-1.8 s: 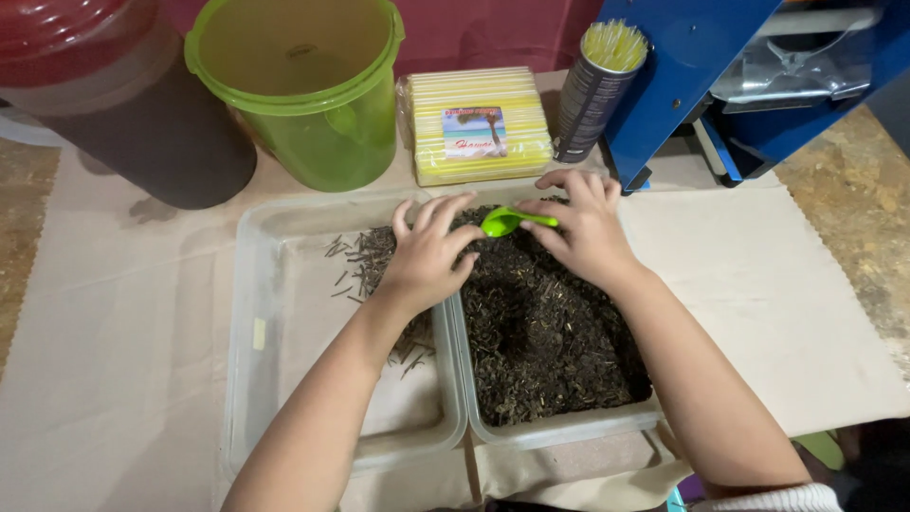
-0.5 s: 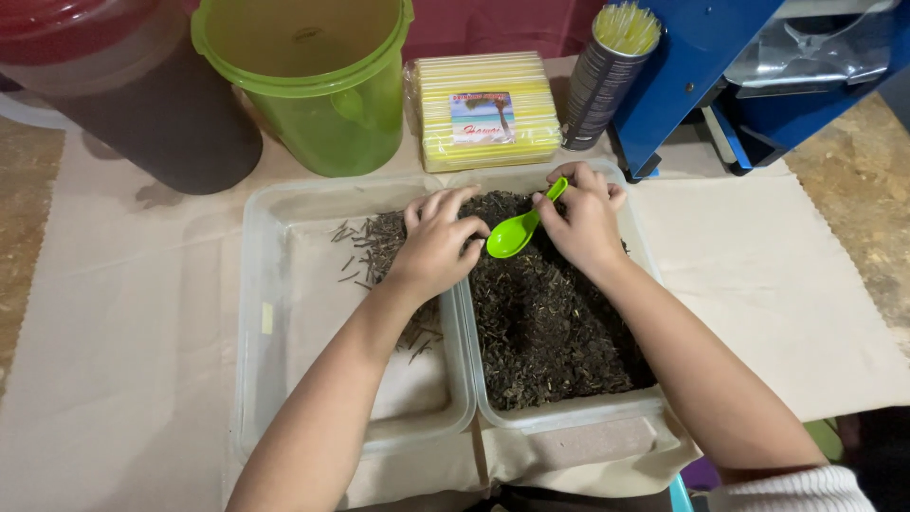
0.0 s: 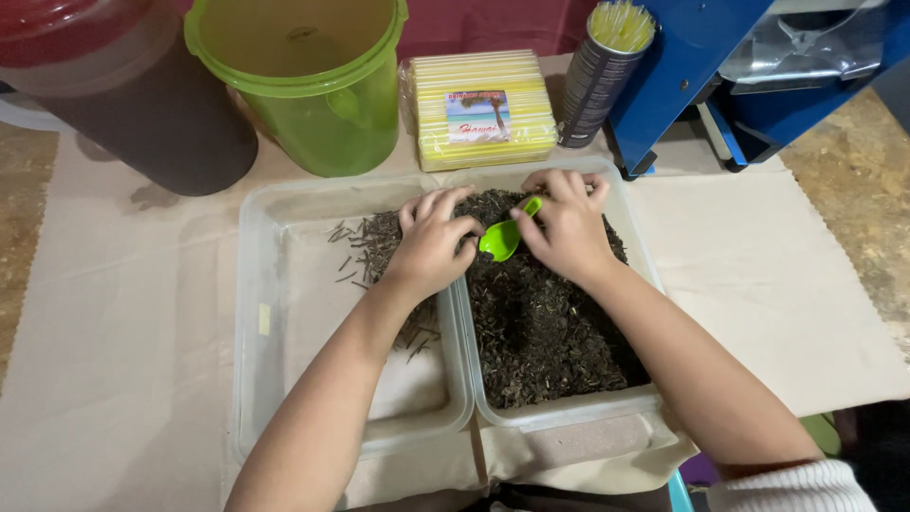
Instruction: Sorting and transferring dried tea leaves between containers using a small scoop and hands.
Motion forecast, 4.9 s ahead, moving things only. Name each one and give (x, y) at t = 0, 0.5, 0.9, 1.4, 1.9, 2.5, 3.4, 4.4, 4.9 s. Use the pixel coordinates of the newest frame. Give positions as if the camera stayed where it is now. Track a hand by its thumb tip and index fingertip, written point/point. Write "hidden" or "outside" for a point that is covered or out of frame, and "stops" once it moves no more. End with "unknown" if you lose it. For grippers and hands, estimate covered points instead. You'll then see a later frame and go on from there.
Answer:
small green plastic scoop: (508, 233) (527, 219) (526, 222) (534, 177) (502, 238) (498, 236) (529, 217) stops
left hand: (472, 241)/(477, 238) (480, 248)/(493, 239) (483, 254)/(488, 246) (473, 244)/(476, 233) (470, 243)/(475, 235) (468, 245)/(474, 237) (478, 248)/(489, 235) (487, 256)/(499, 237) (485, 256)/(491, 248)
right hand: (517, 211)/(530, 216) (549, 185)/(551, 196) (546, 183)/(546, 197) (540, 189)/(539, 174) (504, 228)/(510, 219) (498, 225)/(517, 221) (549, 182)/(553, 195) (546, 181)/(547, 192) (549, 178)/(549, 189)

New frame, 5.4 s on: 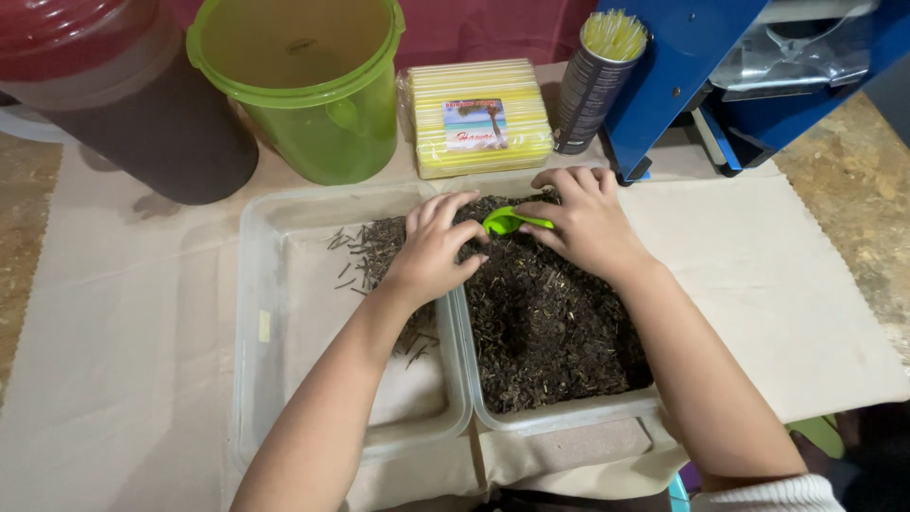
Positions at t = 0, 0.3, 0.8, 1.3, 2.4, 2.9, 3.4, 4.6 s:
small green plastic scoop: (512, 220) (564, 229) (585, 259) (550, 237) (527, 217) (580, 205) hidden (606, 356)
left hand: (480, 260)/(482, 243) (476, 256)/(480, 243) (477, 255)/(482, 244) (499, 266)/(513, 244) (497, 261)/(493, 258) (473, 226)/(469, 229) (429, 216)/(425, 200) (476, 240)/(473, 210)
right hand: (524, 225)/(527, 209) (578, 225)/(586, 219) (603, 238)/(613, 242) (566, 205)/(576, 212) (544, 228)/(542, 213) (594, 219)/(601, 203) (602, 304)/(620, 302) (587, 312)/(618, 329)

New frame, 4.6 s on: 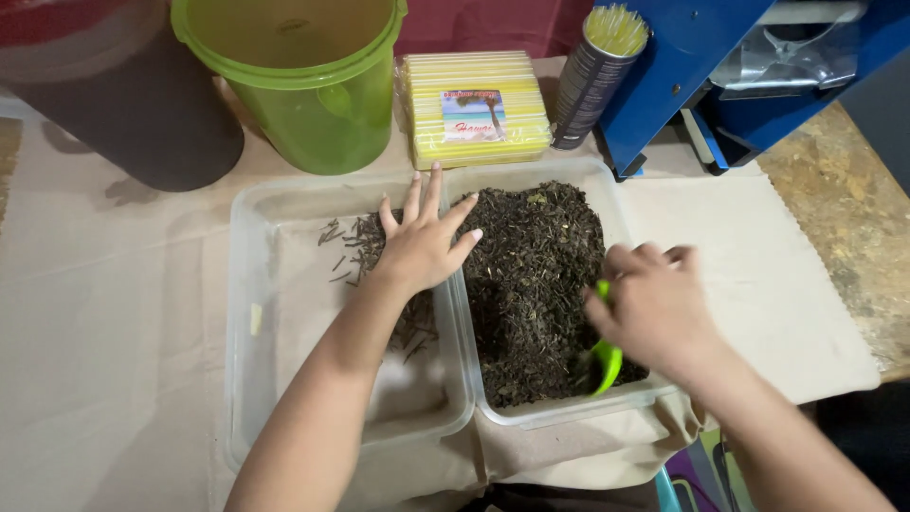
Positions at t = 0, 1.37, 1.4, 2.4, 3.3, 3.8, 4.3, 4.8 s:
small green plastic scoop: (607, 348) (537, 295) (539, 291) (544, 330) (535, 256) (527, 259) (529, 271) (521, 363)
left hand: (479, 231)/(475, 201) (475, 233)/(471, 204) (475, 233)/(471, 204) (475, 233)/(471, 204) (474, 233)/(468, 205) (476, 234)/(482, 223) stops
right hand: (589, 305)/(619, 322) (535, 295)/(561, 278) (538, 286)/(566, 270) (536, 328)/(556, 328) (546, 222)/(568, 240) (533, 247)/(548, 242) (542, 277)/(548, 267) (505, 333)/(535, 342)

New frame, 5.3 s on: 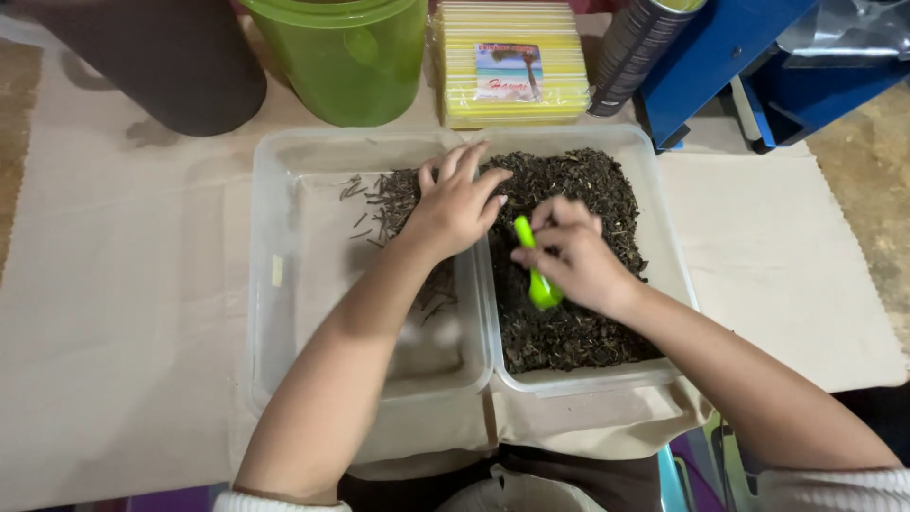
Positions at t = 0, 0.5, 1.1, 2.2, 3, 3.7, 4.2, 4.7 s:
small green plastic scoop: (536, 273) (584, 254) (542, 261) (646, 254) (619, 196) (590, 232) (629, 207) (597, 222)
right hand: (519, 255)/(539, 268) (585, 238)/(586, 250) (550, 248)/(548, 237) (651, 245)/(653, 235) (642, 218)/(635, 210) (617, 223)/(611, 215) (665, 228)/(653, 222) (624, 224)/(624, 218)

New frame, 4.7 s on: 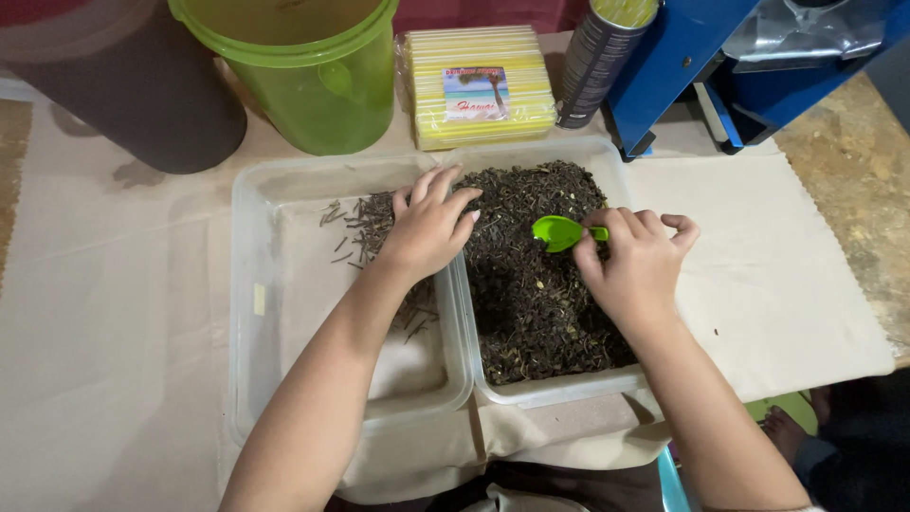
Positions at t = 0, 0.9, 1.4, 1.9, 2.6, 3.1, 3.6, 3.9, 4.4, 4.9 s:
small green plastic scoop: (566, 233) (571, 218) (574, 240) (560, 249) (562, 247) (565, 226) (543, 230) (541, 243) (562, 217) (557, 213)
left hand: (474, 213)/(479, 194) (505, 237)/(513, 225) (505, 258)/(505, 229) (504, 262)/(508, 213) (510, 271)/(520, 253) (522, 257)/(519, 251) (479, 214)/(483, 214) (384, 253)/(406, 245) (487, 294)/(468, 242) (477, 248)/(461, 203)
right hand: (591, 234)/(591, 229) (604, 215)/(595, 207) (608, 222)/(603, 228) (588, 233)/(587, 232) (600, 215)/(591, 220) (597, 216)/(590, 208) (563, 244)/(556, 230) (557, 261)/(548, 255) (585, 235)/(575, 229) (575, 232)/(567, 225)

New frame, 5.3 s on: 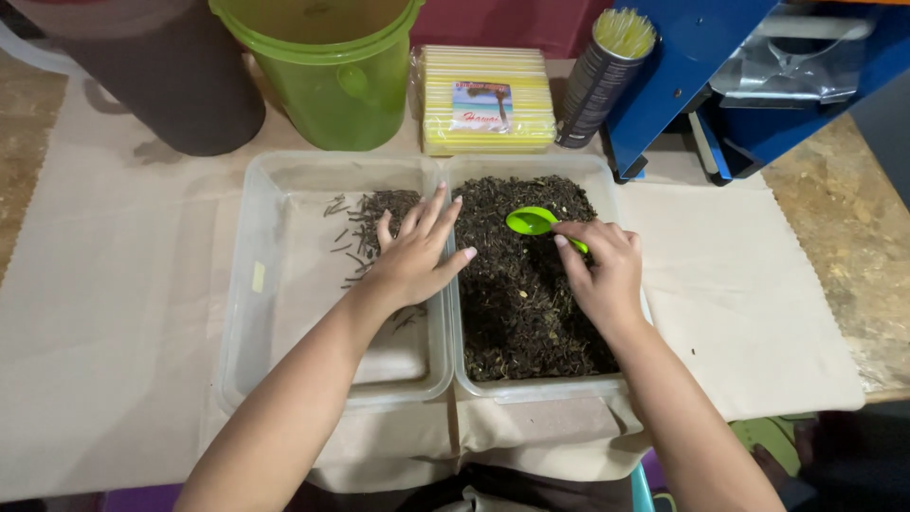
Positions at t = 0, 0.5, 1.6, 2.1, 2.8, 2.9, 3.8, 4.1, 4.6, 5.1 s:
small green plastic scoop: (542, 223) (534, 233) (542, 247) (536, 258) (543, 231) (546, 216) (530, 244) (537, 247) (542, 245) (542, 257)
left hand: (472, 249)/(460, 201) (472, 245)/(459, 203) (480, 259)/(486, 244) (491, 273)/(493, 265) (487, 256)/(487, 252) (480, 240)/(479, 242) (437, 216)/(443, 195) (457, 231)/(464, 212) (476, 254)/(488, 245) (490, 277)/(495, 269)
right hand: (559, 240)/(552, 232) (558, 243)/(552, 234) (574, 238)/(560, 234) (576, 236)/(559, 241) (573, 235)/(560, 225) (573, 236)/(559, 221) (554, 245)/(545, 240) (565, 242)/(555, 235) (585, 234)/(568, 227) (585, 235)/(565, 234)

